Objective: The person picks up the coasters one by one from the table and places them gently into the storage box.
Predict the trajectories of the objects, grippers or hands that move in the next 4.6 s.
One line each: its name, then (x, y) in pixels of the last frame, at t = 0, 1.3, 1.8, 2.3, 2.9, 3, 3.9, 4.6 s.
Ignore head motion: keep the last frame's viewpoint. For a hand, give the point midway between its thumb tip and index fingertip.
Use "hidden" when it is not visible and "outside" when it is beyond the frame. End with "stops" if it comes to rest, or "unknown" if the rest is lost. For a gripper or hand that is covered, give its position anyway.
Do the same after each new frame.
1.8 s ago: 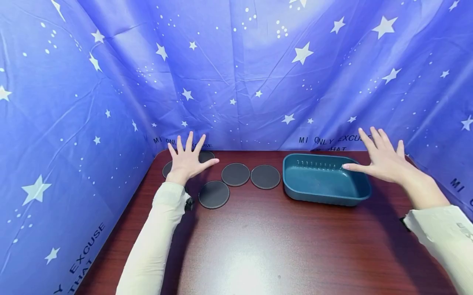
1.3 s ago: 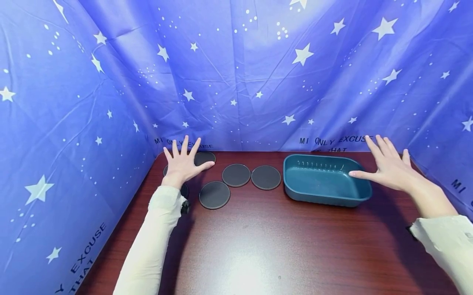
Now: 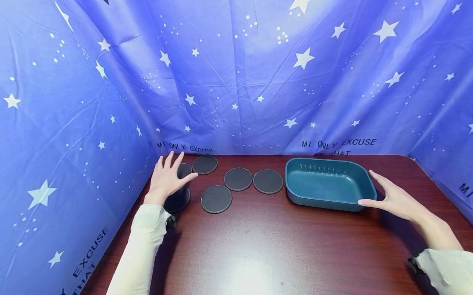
round black coaster: (176, 199) (176, 199) (176, 199) (176, 198) (178, 198) (179, 197) (184, 195) (186, 192)
left hand: (191, 164) (167, 181) (167, 191) (166, 195) (171, 199) (173, 199) (176, 193) (175, 190)

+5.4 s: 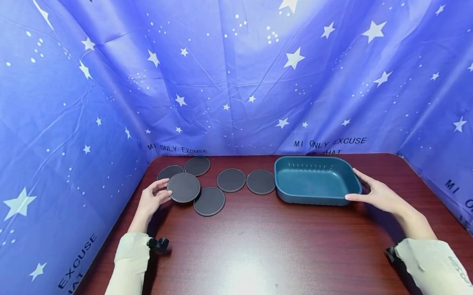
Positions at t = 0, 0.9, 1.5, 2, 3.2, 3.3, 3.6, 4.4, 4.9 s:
round black coaster: (183, 188) (203, 181) (218, 176) (232, 172) (268, 170) (270, 170) (279, 171) (300, 176) (309, 178)
left hand: (171, 186) (192, 180) (207, 174) (222, 170) (258, 165) (260, 165) (269, 166) (292, 169) (302, 169)

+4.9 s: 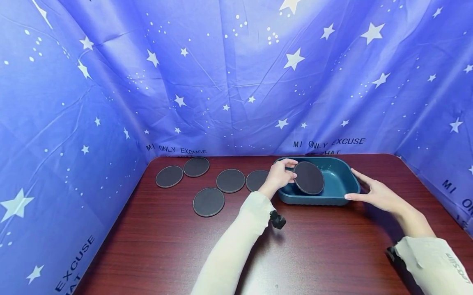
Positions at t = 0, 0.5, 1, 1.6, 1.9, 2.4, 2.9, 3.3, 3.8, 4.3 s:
left hand: (302, 169) (307, 172) (306, 176) (309, 177) (310, 172) (300, 166) (273, 158) (241, 153) (202, 155) (174, 162)

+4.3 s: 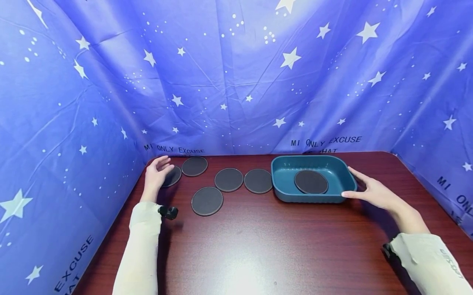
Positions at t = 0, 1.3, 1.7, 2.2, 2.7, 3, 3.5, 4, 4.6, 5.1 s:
round black coaster: (168, 176) (169, 175) (169, 175) (165, 174) (163, 174) (163, 174) (167, 172) (176, 167) (190, 163) (204, 163)
left hand: (172, 161) (164, 177) (168, 177) (159, 177) (155, 177) (155, 176) (159, 174) (167, 169) (181, 165) (194, 164)

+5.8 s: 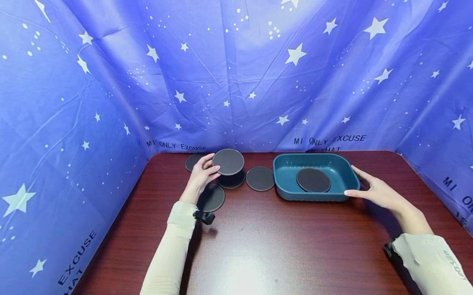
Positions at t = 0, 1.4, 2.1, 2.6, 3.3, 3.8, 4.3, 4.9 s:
round black coaster: (228, 161) (279, 165) (302, 169) (309, 175) (313, 180) stops
left hand: (219, 161) (270, 161) (293, 162) (304, 165) (310, 170) (312, 166) (304, 163) (267, 154)

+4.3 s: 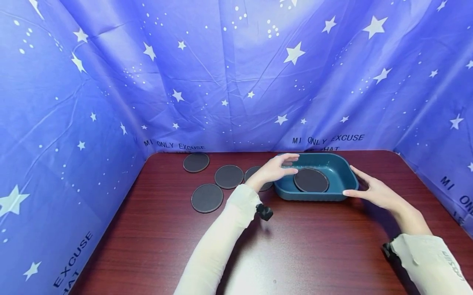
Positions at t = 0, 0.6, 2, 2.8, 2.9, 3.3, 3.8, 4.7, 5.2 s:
left hand: (303, 163) (265, 154) (198, 148) (188, 156) (188, 159) (192, 162) (196, 163) (186, 163) (190, 162)

